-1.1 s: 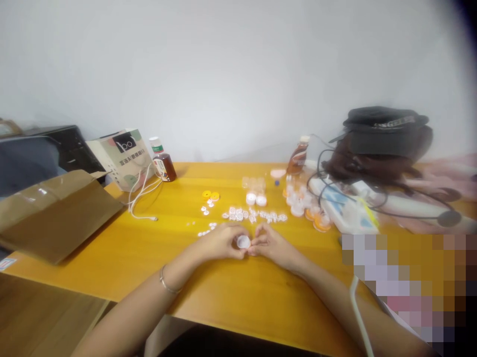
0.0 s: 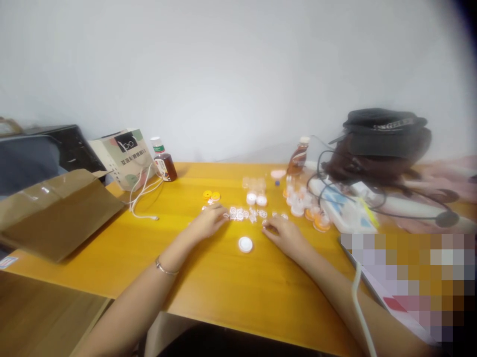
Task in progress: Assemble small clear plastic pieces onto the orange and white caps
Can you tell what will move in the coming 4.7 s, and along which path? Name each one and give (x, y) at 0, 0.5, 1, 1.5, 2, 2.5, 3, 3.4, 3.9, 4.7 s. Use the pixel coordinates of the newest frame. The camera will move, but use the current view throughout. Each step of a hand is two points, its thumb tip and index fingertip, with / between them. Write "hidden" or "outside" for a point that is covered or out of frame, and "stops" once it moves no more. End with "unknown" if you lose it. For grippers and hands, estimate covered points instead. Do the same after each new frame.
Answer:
bunch of small clear plastic pieces: (243, 215) (243, 215) (244, 216) (246, 218) (247, 223) (247, 225) (247, 226) (248, 226) (248, 224) (247, 217)
left hand: (227, 217)/(230, 216) (227, 217)/(227, 220) (227, 214)/(226, 215) (236, 216)/(239, 206) (243, 223)/(250, 217) (245, 226)/(251, 219) (246, 225)/(249, 220) (247, 226)/(248, 224) (246, 224)/(250, 222) (236, 220)/(237, 220)
right hand: (266, 228)/(265, 230) (264, 229)/(263, 231) (260, 227)/(257, 219) (253, 228)/(256, 226) (252, 228)/(250, 228) (252, 226)/(251, 230) (249, 230)/(250, 232) (249, 227)/(250, 233) (254, 223)/(252, 227) (257, 222)/(259, 216)

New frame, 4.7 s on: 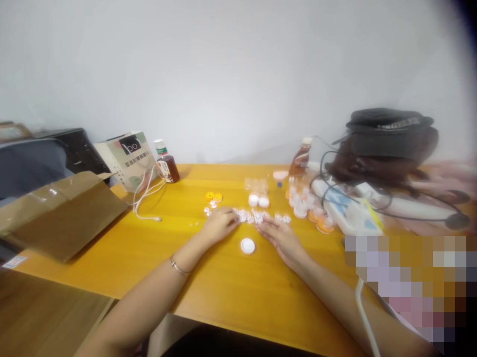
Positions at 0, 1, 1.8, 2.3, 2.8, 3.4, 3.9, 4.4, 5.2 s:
bunch of small clear plastic pieces: (249, 218) (248, 218) (250, 222) (250, 223) (250, 223) (250, 224) (250, 225) (247, 230) (249, 241)
left hand: (239, 222)/(240, 222) (238, 214)/(242, 211) (248, 224)/(250, 220) (248, 222)/(247, 217) (249, 223)/(247, 219) (252, 225)/(249, 220) (252, 224)/(251, 219) (249, 229)/(249, 228) (249, 242)/(251, 243)
right hand: (259, 223)/(261, 217) (259, 225)/(261, 219) (254, 230)/(256, 219) (254, 232)/(253, 224) (253, 232)/(254, 224) (254, 228)/(256, 225) (253, 227)/(255, 227) (250, 247)/(253, 233) (248, 251)/(254, 245)

